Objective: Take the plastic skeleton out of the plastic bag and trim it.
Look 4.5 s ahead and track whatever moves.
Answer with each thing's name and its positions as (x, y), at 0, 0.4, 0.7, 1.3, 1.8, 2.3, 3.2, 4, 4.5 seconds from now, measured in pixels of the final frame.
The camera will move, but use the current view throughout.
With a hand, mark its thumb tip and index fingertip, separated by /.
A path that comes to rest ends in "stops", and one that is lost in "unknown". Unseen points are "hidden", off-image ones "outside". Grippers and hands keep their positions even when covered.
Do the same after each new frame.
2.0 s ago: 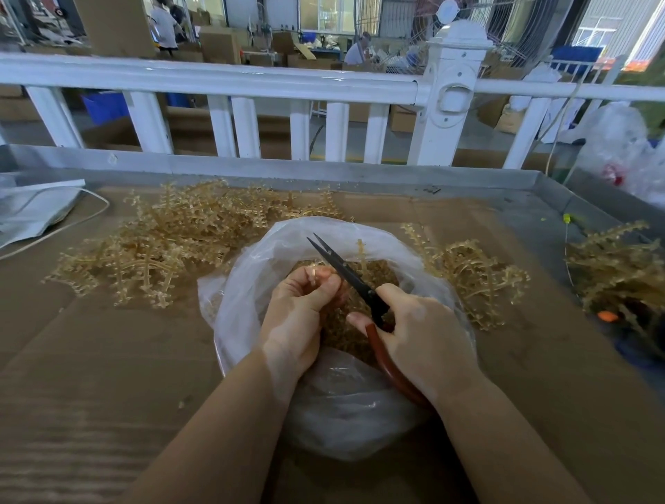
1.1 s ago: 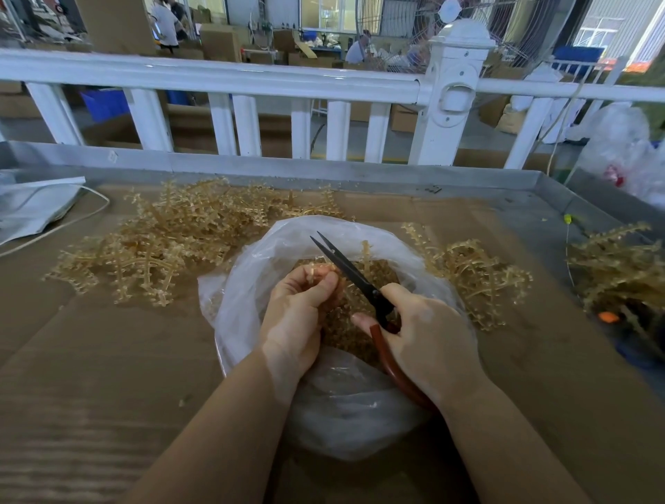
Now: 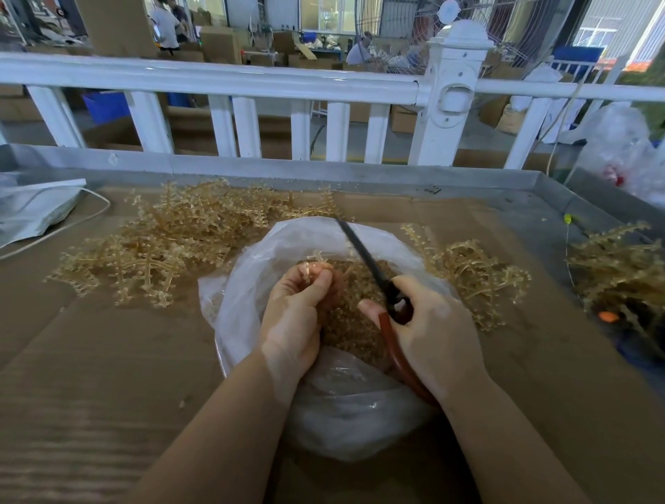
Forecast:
red-handled scissors: (393, 298) (405, 284) (404, 284) (388, 289) (394, 295) (402, 288) (404, 283) (398, 287) (394, 287)
golden plastic branch skeleton: (328, 269) (338, 271) (342, 274) (345, 282) (319, 258) (329, 263) (345, 270) (349, 275) (335, 270)
left hand: (333, 276)/(331, 274) (335, 276)/(335, 271) (349, 275)/(341, 273) (366, 290)/(364, 284) (330, 267)/(322, 262) (354, 287)/(342, 268) (363, 288)/(360, 281) (366, 285)/(362, 277) (357, 284)/(355, 275)
right hand: (359, 301)/(381, 306) (382, 288)/(386, 275) (384, 296)/(384, 276) (372, 300)/(367, 277) (360, 303)/(379, 296) (373, 292)/(385, 282) (375, 283)/(384, 276) (366, 298)/(370, 273) (362, 299)/(369, 277)

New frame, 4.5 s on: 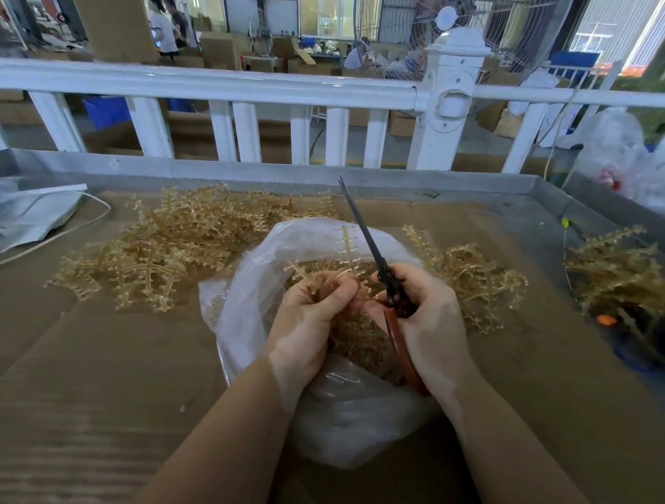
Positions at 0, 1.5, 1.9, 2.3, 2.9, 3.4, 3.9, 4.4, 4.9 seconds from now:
red-handled scissors: (394, 291) (382, 313) (382, 313) (382, 313) (380, 313) stops
golden plastic branch skeleton: (335, 274) (307, 266) stops
left hand: (357, 289)/(355, 280) (331, 281)/(320, 269) (333, 281)/(319, 268) (333, 281)/(322, 267) (334, 282)/(327, 269) (339, 280)/(328, 272) (326, 267)/(324, 263) (324, 269)/(323, 266) (329, 271)/(322, 275)
right hand: (362, 303)/(368, 281) (354, 324)/(365, 309) (352, 321)/(366, 315) (349, 321)/(372, 320) (351, 325)/(372, 321) (347, 316)/(373, 321) (347, 317)/(377, 321) (346, 320)/(376, 325) (345, 322)/(372, 323)

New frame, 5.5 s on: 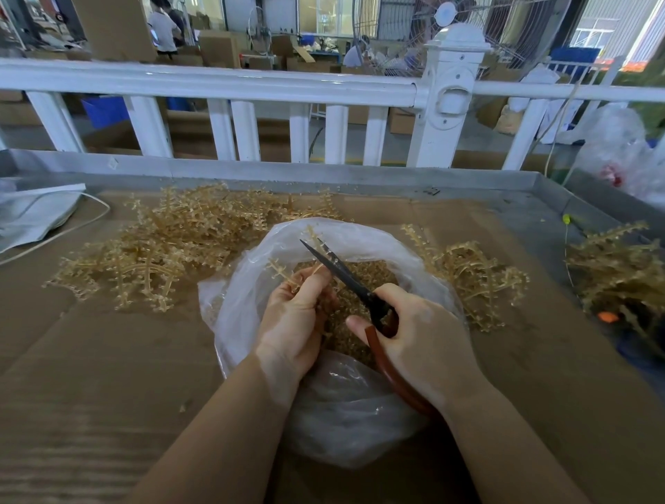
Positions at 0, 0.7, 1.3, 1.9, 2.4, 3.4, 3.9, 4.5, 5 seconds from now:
left hand: (331, 269)/(329, 270) (340, 274)/(341, 270) (325, 272)/(326, 257) (336, 274)/(334, 271) (336, 283)/(344, 276) (332, 273)/(327, 272) (333, 275)/(336, 272) (337, 278)/(337, 278) (337, 279)/(337, 270)

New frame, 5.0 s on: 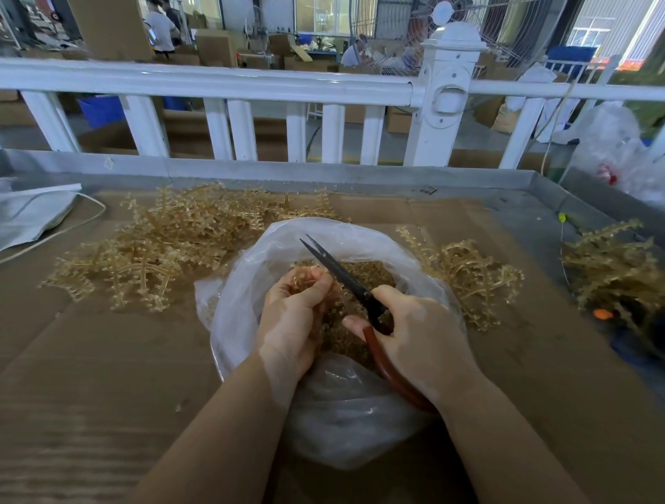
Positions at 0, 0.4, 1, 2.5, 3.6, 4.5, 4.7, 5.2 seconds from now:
red-handled scissors: (373, 307) (373, 306) (374, 307) (398, 289) (428, 268) (430, 258) (416, 264) (417, 263)
golden plastic branch skeleton: (314, 273) (315, 275) (314, 270) (343, 269) (369, 270) (346, 266) (340, 253) (354, 270)
left hand: (333, 278)/(333, 269) (335, 282)/(339, 269) (333, 276)/(335, 269) (346, 289)/(345, 268) (352, 284)/(335, 245) (354, 274)/(352, 272) (344, 250)/(338, 254) (341, 251)/(352, 263)
right hand: (342, 317)/(365, 316) (343, 316)/(365, 315) (343, 315)/(365, 315) (374, 295)/(381, 284) (398, 279)/(405, 260) (396, 257)/(406, 241) (382, 261)/(390, 255) (382, 273)/(393, 248)

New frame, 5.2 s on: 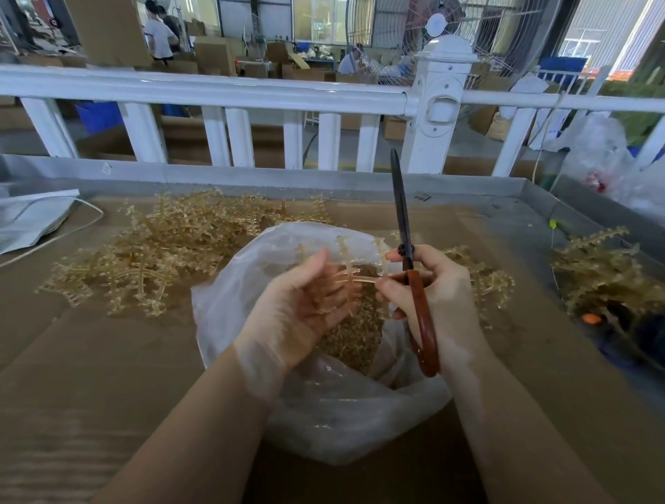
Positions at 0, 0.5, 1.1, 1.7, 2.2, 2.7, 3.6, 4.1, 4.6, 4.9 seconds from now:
red-handled scissors: (409, 268) (409, 271) (419, 272) (387, 290) (379, 316) (377, 315) stops
golden plastic branch skeleton: (348, 275) (347, 282) (349, 284) (313, 271) (286, 256) (306, 258) (317, 261) (314, 264) (320, 269) (320, 270)
left hand: (335, 257)/(346, 269) (357, 295)/(330, 275) (356, 301)/(345, 283) (326, 281)/(307, 273) (296, 267)/(277, 265) (310, 273)/(297, 267) (323, 282)/(308, 275) (322, 285)/(311, 276) (321, 292)/(316, 280) (318, 294)/(315, 277)
right hand: (376, 278)/(386, 254) (377, 279)/(386, 258) (386, 281)/(394, 259) (354, 287)/(369, 290) (349, 328)/(359, 314) (346, 325)/(362, 317) (342, 320)/(366, 323) (343, 323)/(365, 321) (342, 322)/(362, 320) (339, 326)/(359, 322)

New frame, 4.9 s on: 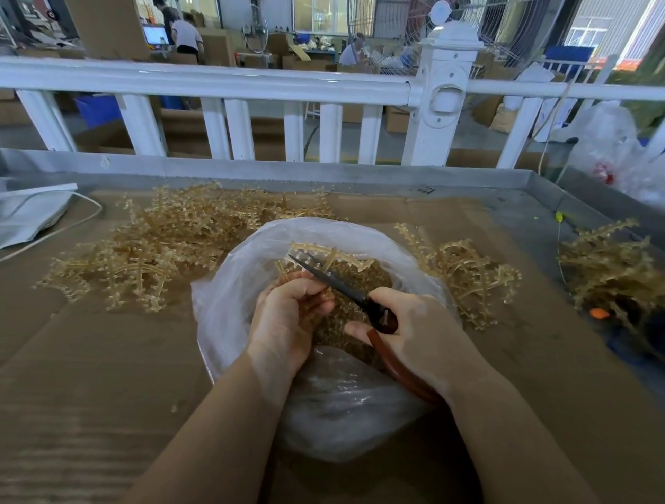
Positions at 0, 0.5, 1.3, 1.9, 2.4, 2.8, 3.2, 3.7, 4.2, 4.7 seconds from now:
red-handled scissors: (375, 311) (374, 311) (373, 311) (390, 308) (395, 300) (381, 303) (381, 302) (372, 305) stops
golden plastic branch skeleton: (322, 264) (323, 266) (322, 264) (299, 260) (298, 264) (309, 262) (309, 259) (309, 262) (307, 263) (308, 268)
left hand: (320, 289)/(317, 272) (323, 290)/(319, 275) (319, 287)/(314, 273) (310, 269)/(302, 264) (296, 271)/(292, 259) (316, 275)/(315, 265) (340, 260)/(331, 262) (326, 276)/(331, 269) (326, 274)/(331, 273) (328, 283)/(329, 275)
right hand: (342, 322)/(362, 318) (342, 322)/(360, 315) (340, 325)/(360, 318) (353, 317)/(375, 319) (383, 305)/(380, 288) (368, 315)/(374, 297) (371, 316)/(379, 303) (345, 317)/(362, 302) (352, 320)/(358, 305) (360, 314)/(356, 308)

